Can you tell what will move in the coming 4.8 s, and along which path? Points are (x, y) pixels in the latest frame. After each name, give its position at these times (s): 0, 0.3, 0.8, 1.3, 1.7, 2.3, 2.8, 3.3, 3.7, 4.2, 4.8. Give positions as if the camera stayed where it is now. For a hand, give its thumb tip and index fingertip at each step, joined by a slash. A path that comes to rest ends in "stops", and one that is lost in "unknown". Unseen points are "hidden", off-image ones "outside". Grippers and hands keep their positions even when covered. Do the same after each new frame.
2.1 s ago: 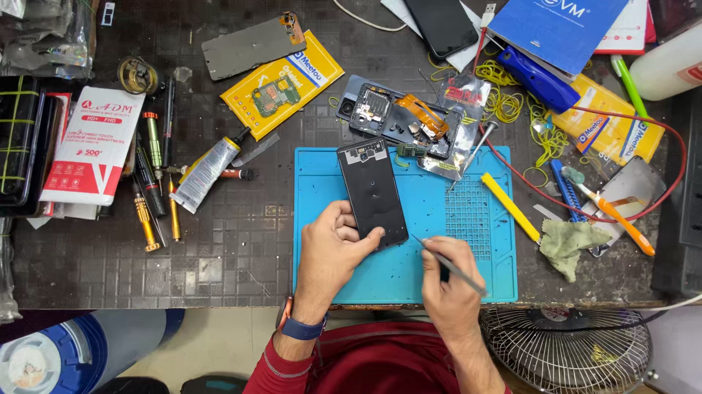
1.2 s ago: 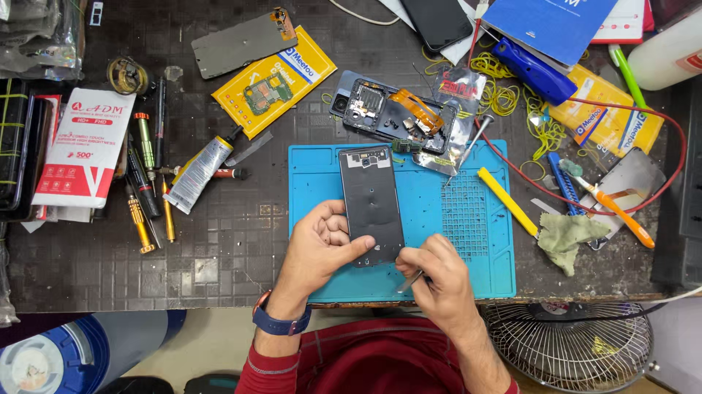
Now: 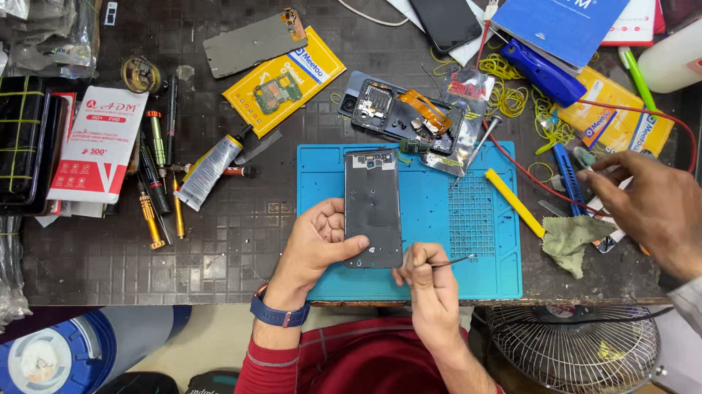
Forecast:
metal tweezers: (443, 264) (452, 268) (399, 292) (393, 270) (426, 258) (399, 275) (395, 266) (408, 274) (393, 273) (412, 269) (416, 240)
left hand: (364, 242)/(362, 207) (364, 242)/(362, 206) (368, 237)/(360, 207) (378, 236)/(362, 208) (377, 235)/(359, 207) (377, 233)/(360, 207) (378, 235)/(359, 207) (377, 232)/(357, 206) (378, 234)/(358, 206) (374, 234)/(354, 208) (383, 254)/(376, 216)
right hand: (419, 262)/(413, 266) (431, 267)/(428, 268) (398, 263)/(403, 253) (397, 260)/(401, 250) (427, 256)/(426, 249) (399, 261)/(403, 248) (398, 265)/(403, 252) (405, 257)/(407, 244) (397, 264)/(397, 247) (412, 256)/(409, 245) (381, 278)/(419, 215)

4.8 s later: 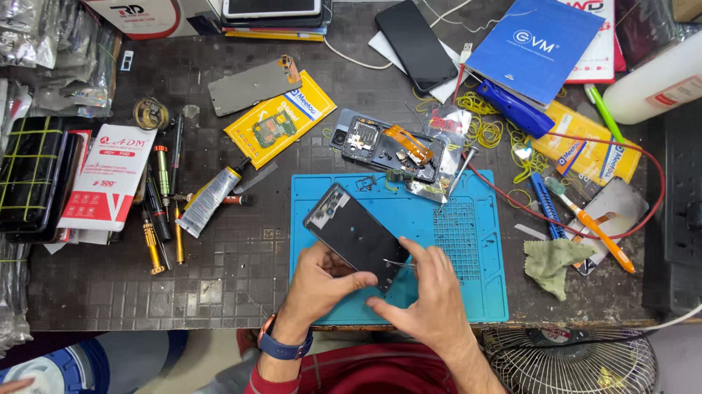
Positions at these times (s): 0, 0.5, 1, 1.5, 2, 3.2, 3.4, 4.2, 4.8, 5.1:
black phone frame: (358, 236) (363, 262) (383, 260) (388, 249) stops
metal tweezers: (404, 264) (412, 264) (434, 258) (432, 252) (462, 271) (486, 271) (484, 273) (485, 274) (489, 278) (490, 276)
left hand: (373, 278)/(367, 241) (378, 292)/(380, 267) (367, 280)/(351, 237) (361, 258)/(346, 225) (366, 258)/(353, 228) (369, 258)/(355, 231) stops
right hand: (372, 301)/(405, 239) (386, 287)/(413, 231) (409, 276)/(431, 229) (417, 278)/(436, 236) (454, 277)/(453, 269) (456, 268)/(464, 262) (454, 268)/(463, 263) (453, 268)/(464, 265) (459, 268)/(469, 263) (461, 267)/(471, 264)

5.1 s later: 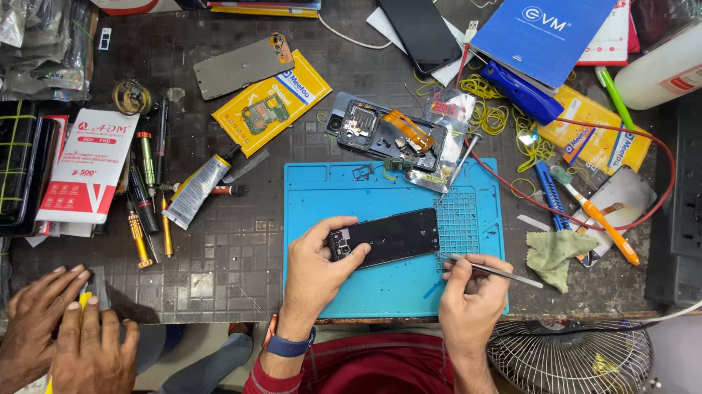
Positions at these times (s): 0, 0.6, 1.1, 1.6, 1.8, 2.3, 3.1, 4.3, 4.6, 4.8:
black phone frame: (384, 239) (383, 238) (385, 240) (384, 240) (386, 240) (385, 239) (384, 240) (383, 239) (386, 252) (387, 260)
metal tweezers: (491, 270) (493, 269) (468, 274) (470, 276) (464, 280) (431, 279) (414, 267) (441, 272) (447, 265) (457, 264)
left hand: (367, 248)/(355, 221) (366, 247)/(356, 220) (365, 251)/(354, 224) (366, 248)/(357, 221) (367, 249)/(357, 223) (366, 249)/(359, 222) (367, 246)/(354, 215) (363, 244)/(353, 220) (369, 256)/(361, 239) (381, 270)/(378, 234)
right hand: (461, 261)/(472, 257) (461, 260)/(472, 255) (440, 268)/(449, 263) (444, 266)/(452, 261) (436, 267)/(446, 265) (406, 275)/(412, 271) (413, 276)/(414, 264) (431, 269)/(430, 266) (439, 271)/(436, 266) (452, 274)/(442, 262)

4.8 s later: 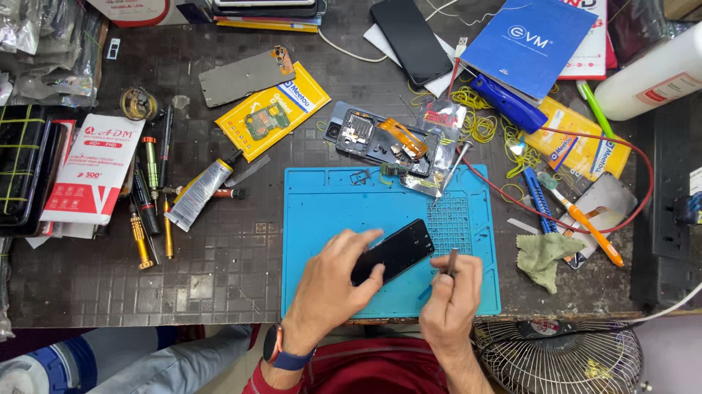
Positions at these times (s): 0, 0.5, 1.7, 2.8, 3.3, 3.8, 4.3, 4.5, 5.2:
black phone frame: (384, 259) (374, 228) (369, 227) (366, 229) (365, 229) (363, 228) (374, 253) (385, 273) (380, 259)
metal tweezers: (451, 265) (468, 263) (450, 264) (436, 281) (433, 284) (457, 281) (449, 277) (461, 264) (478, 268)
left hand: (379, 269)/(376, 234) (379, 249)/(362, 233) (377, 243)/(358, 228) (378, 245)/(364, 217) (377, 246)/(365, 215) (377, 246)/(364, 211) (364, 261)/(355, 220) (363, 255)/(356, 241) (383, 251)/(371, 232)
right hand: (447, 274)/(437, 263) (455, 265)/(456, 253) (435, 265)/(442, 257) (417, 277)/(423, 273) (413, 279)/(415, 274) (442, 285)/(436, 284) (418, 274)/(422, 265) (428, 268)/(430, 263) (459, 270)/(464, 261)

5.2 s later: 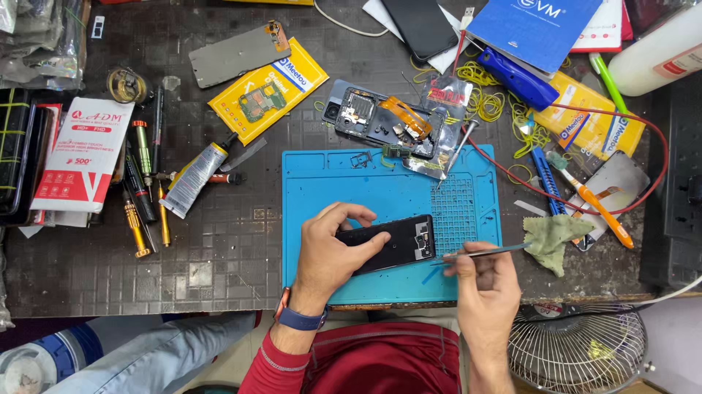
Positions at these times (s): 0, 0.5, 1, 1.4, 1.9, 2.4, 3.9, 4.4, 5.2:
metal tweezers: (482, 253) (488, 256) (481, 263) (477, 253) (474, 254) (485, 258) (491, 265) stops

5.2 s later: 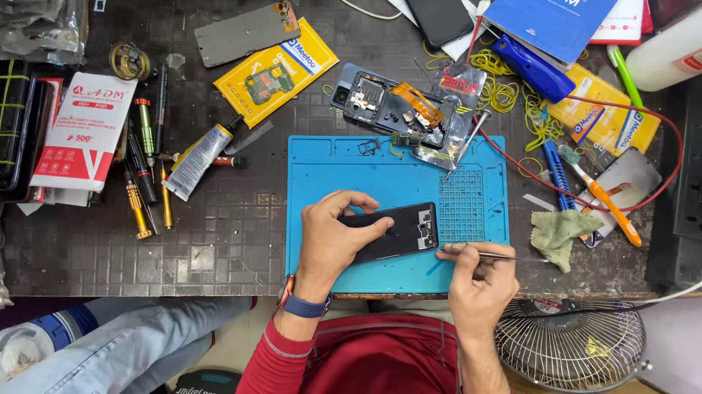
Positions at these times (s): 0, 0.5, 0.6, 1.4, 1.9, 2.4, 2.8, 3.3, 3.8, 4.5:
metal tweezers: (493, 256) (453, 252) (439, 253) (420, 245) (448, 238) (417, 254) (441, 246) (485, 252) (487, 250) (484, 258)
right hand: (469, 247)/(472, 246) (444, 259)/(452, 241) (440, 260)/(442, 238) (431, 261)/(436, 245) (450, 250)/(454, 236) (430, 260)/(431, 244) (444, 253)/(443, 242) (462, 252)/(473, 235) (466, 250)/(478, 238) (457, 254)/(469, 248)

